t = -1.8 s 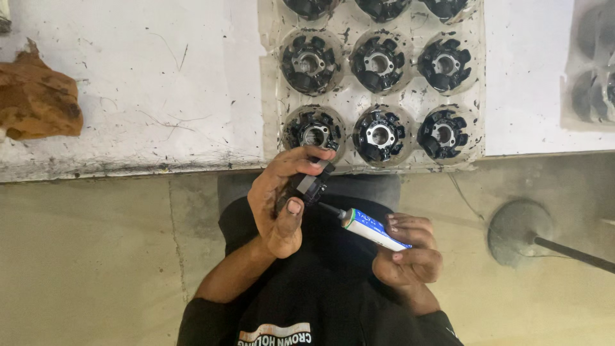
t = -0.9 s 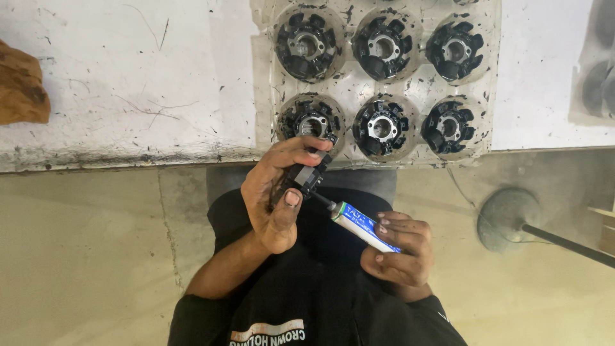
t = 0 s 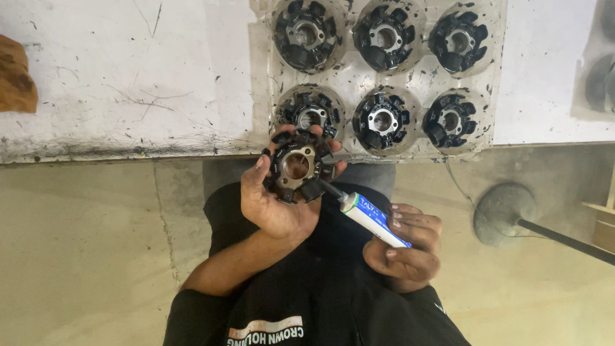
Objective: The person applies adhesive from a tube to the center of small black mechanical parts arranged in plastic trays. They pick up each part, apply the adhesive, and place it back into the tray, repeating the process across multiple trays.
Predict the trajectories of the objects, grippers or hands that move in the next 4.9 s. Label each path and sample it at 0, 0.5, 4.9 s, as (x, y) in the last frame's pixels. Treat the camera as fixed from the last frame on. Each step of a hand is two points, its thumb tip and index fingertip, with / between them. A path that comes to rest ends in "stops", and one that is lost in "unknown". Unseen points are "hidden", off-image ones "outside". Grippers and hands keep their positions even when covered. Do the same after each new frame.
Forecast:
adhesive tube: (370, 218) (375, 224) outside
black stator with metal hub: (297, 166) (313, 181) outside
left hand: (260, 158)/(293, 127) (274, 165)/(307, 140) outside
right hand: (377, 226)/(396, 246) (389, 232)/(402, 254) outside

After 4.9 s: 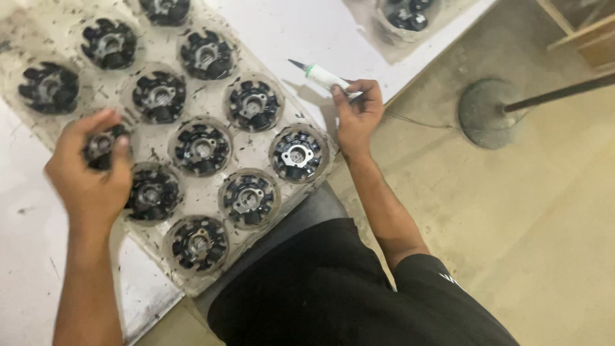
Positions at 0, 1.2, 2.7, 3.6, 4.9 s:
adhesive tube: (329, 81) outside outside outside outside
black stator with metal hub: (106, 147) outside hidden hidden hidden
right hand: (337, 90)/(351, 91) outside outside outside outside

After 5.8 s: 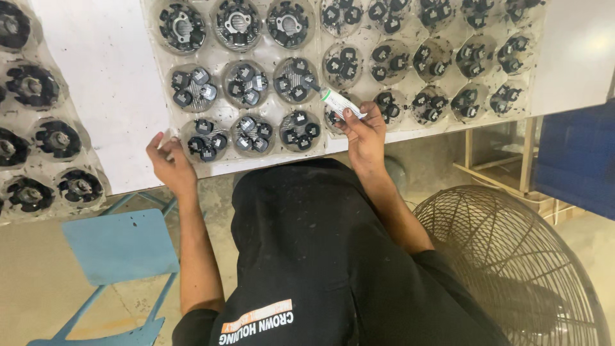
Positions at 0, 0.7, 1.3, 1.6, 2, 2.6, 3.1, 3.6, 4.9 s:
adhesive tube: (340, 104) (353, 111) (357, 113) (358, 113) (359, 113) (348, 102) (309, 98) (247, 119) (228, 145)
left hand: (179, 138)/(167, 130) (294, 146)/(286, 130) (315, 146)/(302, 138) (313, 146)/(302, 139) (311, 145)/(294, 135) (162, 132)/(150, 133) (153, 144)/(145, 140) (167, 159)/(164, 150) (121, 156)/(114, 145)
right hand: (350, 112)/(361, 110) (362, 120)/(373, 120) (365, 119)/(375, 120) (366, 121)/(376, 120) (369, 120)/(377, 120) (359, 110)/(369, 108) (321, 107)/(332, 103) (257, 128)/(271, 126) (236, 157)/(250, 155)

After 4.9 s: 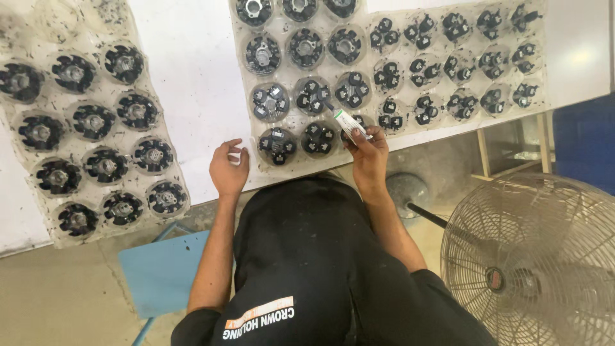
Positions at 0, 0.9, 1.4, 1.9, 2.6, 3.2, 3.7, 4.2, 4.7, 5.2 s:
adhesive tube: (350, 125) (360, 130) (358, 125) (334, 124) (291, 118) (316, 128) (232, 127) (169, 151) (150, 157) (161, 159)
clear plastic tray of stators: (92, 122) (92, 122) (92, 122) (92, 122) (92, 122) (92, 122) (92, 122) (69, 120) (95, 116) (104, 112)
left hand: (245, 150)/(239, 141) (251, 124)/(250, 121) (252, 128)/(255, 123) (233, 161)/(227, 146) (232, 235)/(219, 210) (200, 226)/(190, 217) (29, 196)/outside outside outside (3, 144)/outside
right hand: (359, 133)/(368, 132) (367, 137)/(377, 136) (364, 133)/(374, 131) (341, 131)/(350, 129) (303, 124)/(310, 118) (325, 133)/(331, 127) (243, 135)/(251, 128) (179, 157)/(191, 153) (159, 167)/(171, 164) (169, 169)/(182, 168)

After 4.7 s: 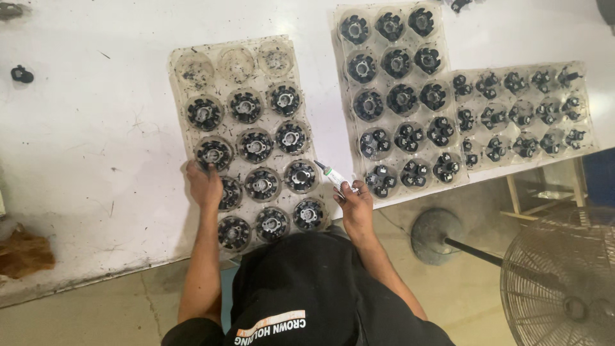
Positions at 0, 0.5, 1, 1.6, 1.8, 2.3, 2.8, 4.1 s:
adhesive tube: (336, 179) (346, 181) (356, 176) (355, 151) (348, 160) (337, 158) (325, 155) (207, 162)
clear plastic tray of stators: (255, 146) (266, 143) (273, 136) (277, 124) (275, 127) (274, 123) stops
left hand: (210, 162)/(187, 157) (214, 165)/(207, 156) (223, 159)/(215, 150) (227, 147)/(217, 140) (222, 153)/(213, 145) (221, 161)/(210, 154) (230, 192)/(228, 187) (175, 200)/(174, 194)
right hand: (346, 187)/(352, 185) (356, 189)/(362, 189) (365, 183)/(371, 183) (364, 161)/(371, 160) (357, 169)/(364, 168) (347, 164)/(353, 162) (333, 160)/(340, 153) (215, 165)/(225, 160)

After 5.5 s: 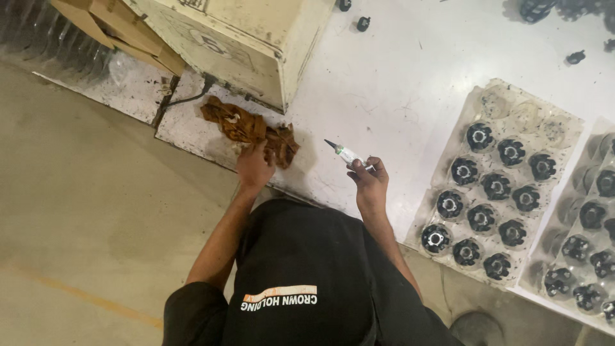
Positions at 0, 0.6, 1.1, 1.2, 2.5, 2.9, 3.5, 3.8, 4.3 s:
adhesive tube: (349, 157) (287, 161) (268, 152) (266, 150) (242, 155) (243, 154) (242, 146) (244, 146) (251, 149)
stained orange-brown rag: (250, 130) (236, 131) (231, 131) (231, 133) (231, 131) (228, 128) stops
left hand: (274, 149)/(268, 138) (247, 139)/(250, 126) (231, 127)/(235, 121) (228, 127)/(227, 121) (224, 138)/(222, 127) (225, 135)/(224, 126) (217, 135)/(216, 121) (210, 122)/(209, 107) (230, 147)/(230, 127)
right hand: (357, 162)/(365, 162) (290, 159)/(300, 161) (273, 150)/(284, 151) (271, 148)/(282, 149) (240, 156)/(253, 150) (232, 158)/(249, 148) (237, 152)/(248, 138) (235, 150)/(247, 137) (243, 151)/(256, 144)

